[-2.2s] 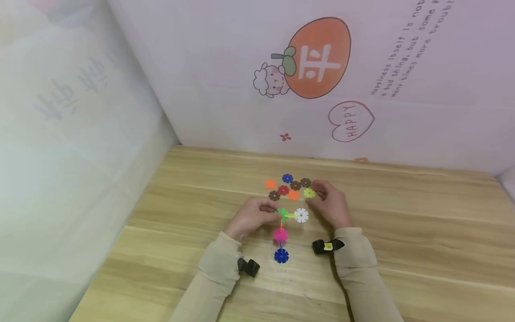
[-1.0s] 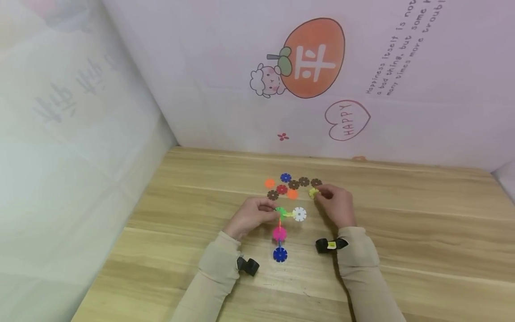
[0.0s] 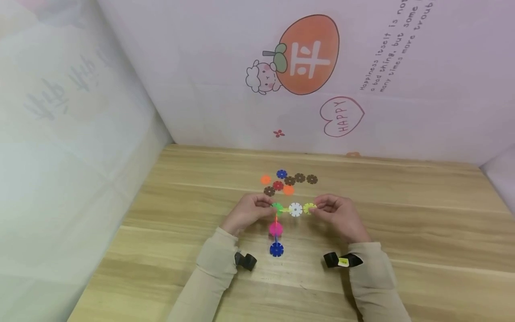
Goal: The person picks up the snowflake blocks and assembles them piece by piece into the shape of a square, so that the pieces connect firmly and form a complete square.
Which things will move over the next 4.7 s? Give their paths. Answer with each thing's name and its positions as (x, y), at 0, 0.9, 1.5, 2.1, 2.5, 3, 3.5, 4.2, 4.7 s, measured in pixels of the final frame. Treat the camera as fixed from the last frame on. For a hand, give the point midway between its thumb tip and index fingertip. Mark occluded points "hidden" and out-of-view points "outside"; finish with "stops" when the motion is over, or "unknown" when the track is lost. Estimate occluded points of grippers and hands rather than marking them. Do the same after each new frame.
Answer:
right hand: (316, 209) (315, 211) (313, 213) (312, 213) (313, 212) (318, 206) (302, 194) (291, 189) (301, 191)

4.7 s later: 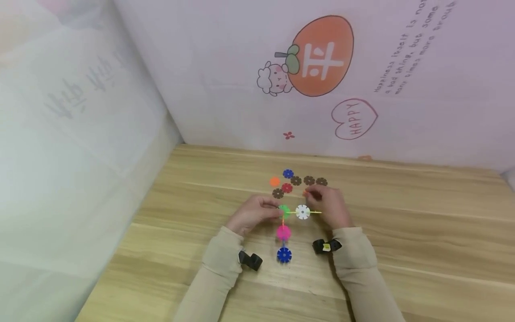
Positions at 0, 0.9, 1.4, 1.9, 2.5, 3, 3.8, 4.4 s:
orange snowflake block: (307, 193) (325, 211) (324, 210) (323, 211) (323, 213) (325, 211) (320, 213) (318, 214)
right hand: (310, 194) (331, 210) (330, 209) (328, 209) (329, 210) (330, 210) (325, 212) (322, 212)

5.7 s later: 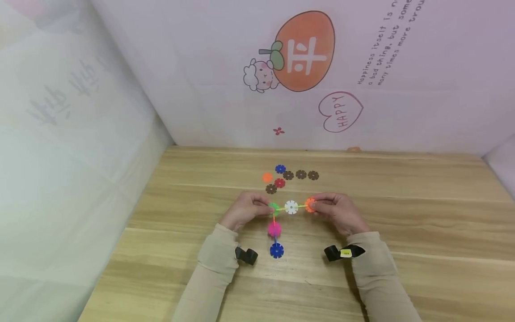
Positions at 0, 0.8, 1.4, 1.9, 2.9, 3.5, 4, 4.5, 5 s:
multicolored snowflake block assembly: (274, 208) (273, 207) (276, 210) (271, 240) (265, 248) (264, 246) (266, 247) (268, 248) (271, 249)
yellow snowflake block: (302, 206) (301, 205) (302, 205) (290, 218) (269, 216) (267, 216) (270, 216) (271, 216) (274, 216)
orange snowflake block: (311, 205) (310, 205) (312, 202) (297, 210) (270, 206) (269, 205) (271, 205) (272, 205) (275, 206)
brown snowflake block: (313, 175) (313, 175) (313, 175) (313, 175) (313, 175) (313, 175) (312, 178) (315, 189) (308, 200)
right hand: (314, 203) (314, 202) (317, 200) (300, 204) (326, 186) (319, 174) (317, 178) (320, 190) (313, 201)

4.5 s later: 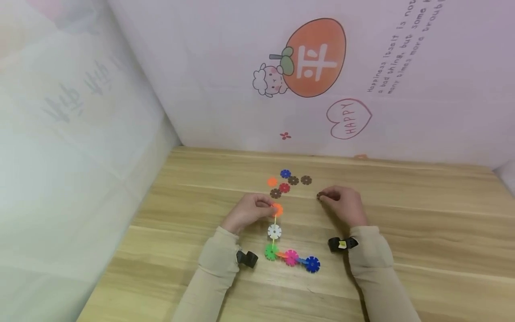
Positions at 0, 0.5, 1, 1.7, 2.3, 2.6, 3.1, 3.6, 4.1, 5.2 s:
multicolored snowflake block assembly: (271, 252) (274, 254) (274, 255) (274, 257) (273, 256) (273, 257) (272, 259) (274, 260) (275, 262) (268, 259)
yellow snowflake block: (275, 220) (278, 221) (279, 223) (280, 226) (280, 226) (279, 226) (280, 228) (281, 228) (280, 230) (270, 227)
orange snowflake block: (277, 209) (280, 211) (281, 212) (283, 214) (282, 214) (282, 215) (283, 216) (282, 217) (282, 219) (273, 217)
brown snowflake block: (320, 195) (314, 206) (295, 213) (292, 216) (290, 217) (291, 217) (290, 218) (290, 219) (290, 220) (282, 218)
right hand: (326, 196) (318, 207) (300, 214) (296, 219) (294, 218) (297, 221) (286, 228) (285, 228) (285, 230) (320, 196)

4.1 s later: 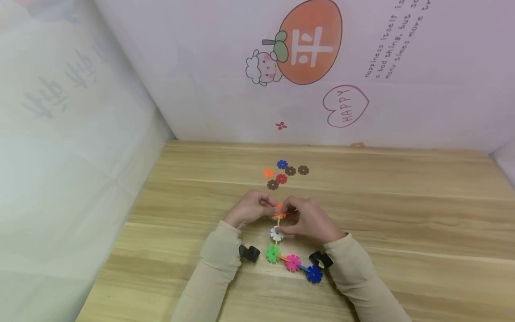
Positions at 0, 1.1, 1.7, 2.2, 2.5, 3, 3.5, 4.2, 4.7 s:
yellow snowflake block: (278, 223) (268, 220) (266, 221) (266, 220) (267, 220) (267, 222) stops
orange snowflake block: (280, 211) (270, 210) (267, 209) (268, 208) (269, 207) (269, 210) stops
brown snowflake block: (303, 170) (303, 170) (303, 170) (303, 174) (306, 191) (299, 209) (294, 210) (290, 212) (285, 211)
right hand: (283, 223) (318, 187) (314, 171) (306, 173) (309, 189) (304, 208) (299, 210) (294, 214) (289, 212)

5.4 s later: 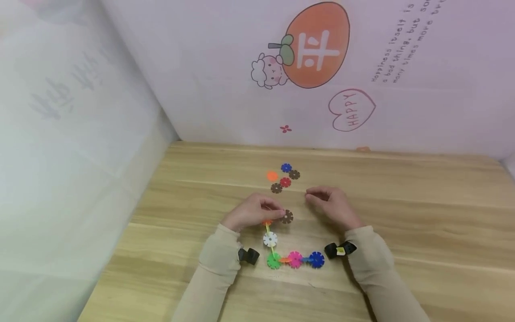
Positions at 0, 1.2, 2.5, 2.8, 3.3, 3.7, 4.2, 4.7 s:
brown snowflake block: (295, 174) (296, 180) (297, 217) (297, 218) (297, 218) (298, 218) (296, 218) (294, 215)
right hand: (311, 195) (299, 180) (305, 218) (305, 219) (302, 220) (303, 221) (300, 221) (294, 217)

